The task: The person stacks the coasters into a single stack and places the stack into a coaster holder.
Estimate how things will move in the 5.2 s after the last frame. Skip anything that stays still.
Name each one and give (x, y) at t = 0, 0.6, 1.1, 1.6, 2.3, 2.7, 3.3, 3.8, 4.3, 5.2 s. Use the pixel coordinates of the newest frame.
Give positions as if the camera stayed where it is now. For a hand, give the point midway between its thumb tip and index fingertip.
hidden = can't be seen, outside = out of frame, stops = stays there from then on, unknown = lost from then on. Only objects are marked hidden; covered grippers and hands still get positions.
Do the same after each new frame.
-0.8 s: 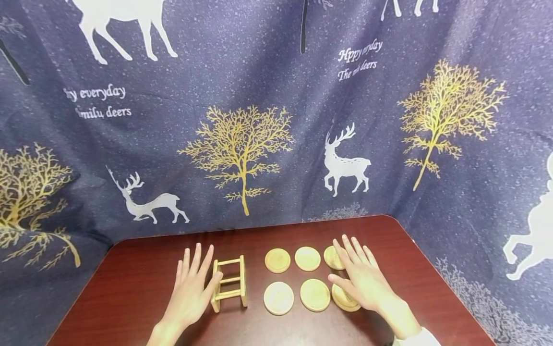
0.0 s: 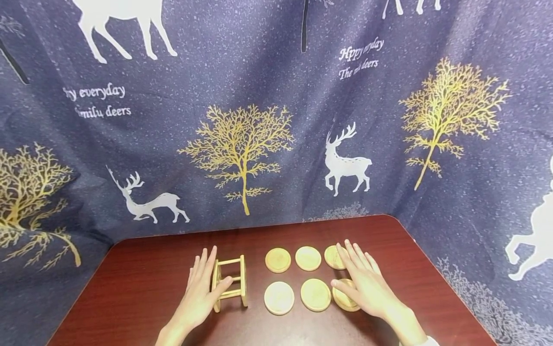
left hand: (222, 263) (225, 266) (226, 270) (227, 273) stops
right hand: (334, 263) (333, 271) (333, 280) (334, 291) (336, 298) (337, 298) (337, 298) (338, 293) (335, 291) (329, 290)

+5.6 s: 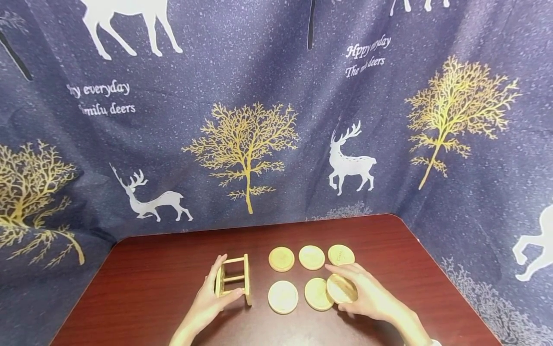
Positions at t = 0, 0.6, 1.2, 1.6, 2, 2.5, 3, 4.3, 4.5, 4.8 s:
round yellow wooden coaster: (342, 289) (339, 291) (337, 291) (335, 290) (334, 289) (333, 288) (331, 289) (324, 291) stops
right hand: (331, 289) (330, 290) (327, 290) (327, 291) (326, 289) (325, 288) (323, 288) (315, 290) stops

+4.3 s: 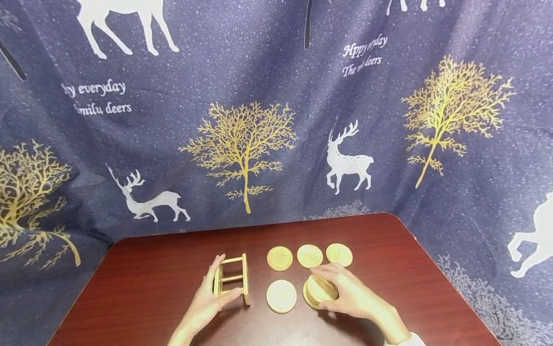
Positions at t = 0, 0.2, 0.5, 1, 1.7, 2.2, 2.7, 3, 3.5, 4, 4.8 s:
right hand: (313, 289) (313, 289) (311, 288) (310, 291) (309, 291) (309, 292) (309, 292) (309, 293) (307, 295) (305, 294) (300, 291)

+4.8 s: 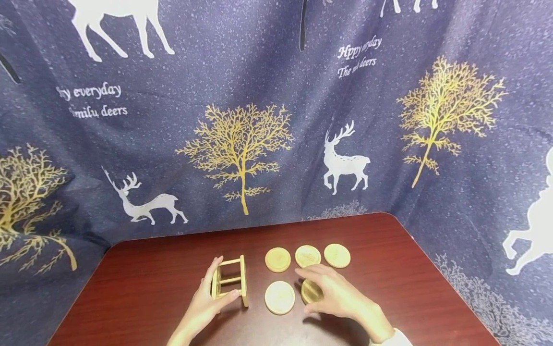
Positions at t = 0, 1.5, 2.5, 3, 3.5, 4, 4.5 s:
right hand: (299, 292) (288, 294) (281, 295) (278, 295) stops

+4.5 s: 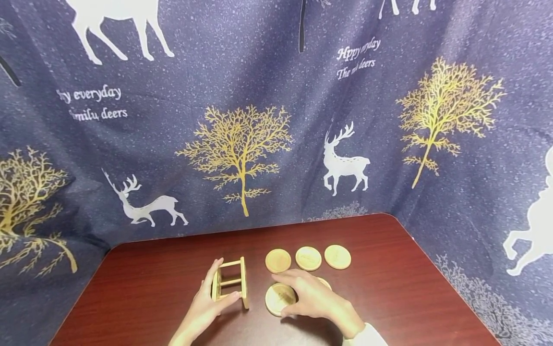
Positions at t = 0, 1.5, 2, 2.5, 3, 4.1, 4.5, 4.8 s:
round pale wooden coaster: (281, 299) (280, 300) (280, 300) (281, 300) (281, 298) (289, 291) (293, 289) (299, 289)
right hand: (275, 297) (276, 302) (276, 302) (275, 303) (277, 298) (282, 292) (288, 291) (293, 290)

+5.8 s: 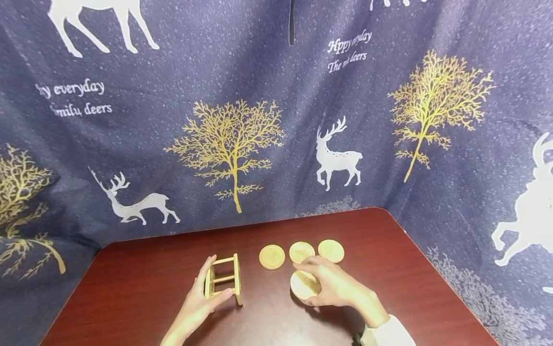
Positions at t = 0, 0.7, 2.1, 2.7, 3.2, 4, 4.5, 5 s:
right hand: (299, 285) (306, 287) (311, 258) (317, 255) (319, 253) (320, 252) (321, 251) (324, 249)

